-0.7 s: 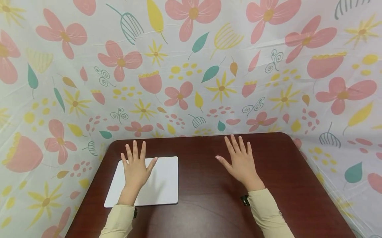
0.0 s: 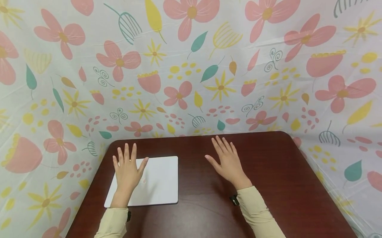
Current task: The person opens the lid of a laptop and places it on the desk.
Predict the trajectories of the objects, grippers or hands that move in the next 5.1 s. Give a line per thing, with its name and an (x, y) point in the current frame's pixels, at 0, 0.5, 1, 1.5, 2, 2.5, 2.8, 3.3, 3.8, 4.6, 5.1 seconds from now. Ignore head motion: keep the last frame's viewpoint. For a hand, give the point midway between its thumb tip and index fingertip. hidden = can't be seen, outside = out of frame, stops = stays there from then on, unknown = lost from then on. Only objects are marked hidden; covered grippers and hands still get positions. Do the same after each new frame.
left hand: (147, 151) (140, 154) (128, 156) (122, 164) (120, 169) (118, 175) (119, 180) (122, 180) (123, 180) (124, 179) (129, 178)
right hand: (216, 148) (205, 153) (196, 158) (191, 163) (187, 168) (184, 172) (184, 174) (182, 177) (182, 177) (184, 175) (189, 173)

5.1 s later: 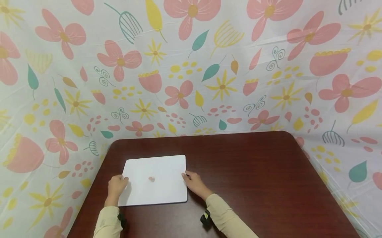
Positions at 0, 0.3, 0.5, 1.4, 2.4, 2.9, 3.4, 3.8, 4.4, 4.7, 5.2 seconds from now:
silver laptop: (152, 179) (155, 179) (158, 178) (169, 177) (181, 177) (187, 177) (193, 177) (197, 177) stops
left hand: (130, 177) (134, 177) (136, 180) (146, 174) (159, 174) (165, 175) (171, 175) (175, 175) (175, 177) (175, 179) (176, 181)
right hand: (190, 173) (194, 171) (196, 170) (207, 169) (220, 170) (226, 170) (231, 170) (235, 171) (237, 172) (236, 174) (231, 186)

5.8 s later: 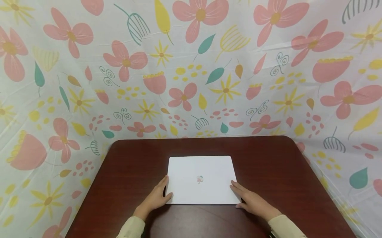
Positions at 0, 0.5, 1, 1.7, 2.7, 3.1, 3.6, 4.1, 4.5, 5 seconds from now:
silver laptop: (201, 179) (200, 179) (201, 179) (201, 179) (201, 178) (202, 177) (201, 176) (201, 175) (201, 173) (201, 170)
left hand: (176, 185) (176, 185) (177, 188) (175, 191) (176, 190) (177, 191) (177, 193) stops
right hand: (239, 196) (242, 196) (242, 196) (243, 193) (244, 181) (244, 173) (244, 165) (243, 155) (242, 149) (243, 144)

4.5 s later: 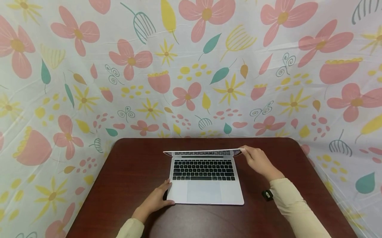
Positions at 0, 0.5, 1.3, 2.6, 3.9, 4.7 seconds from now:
silver laptop: (204, 173) (204, 170) (204, 165) stops
right hand: (246, 150) (247, 145) (244, 131) (240, 147) (239, 147) (238, 151)

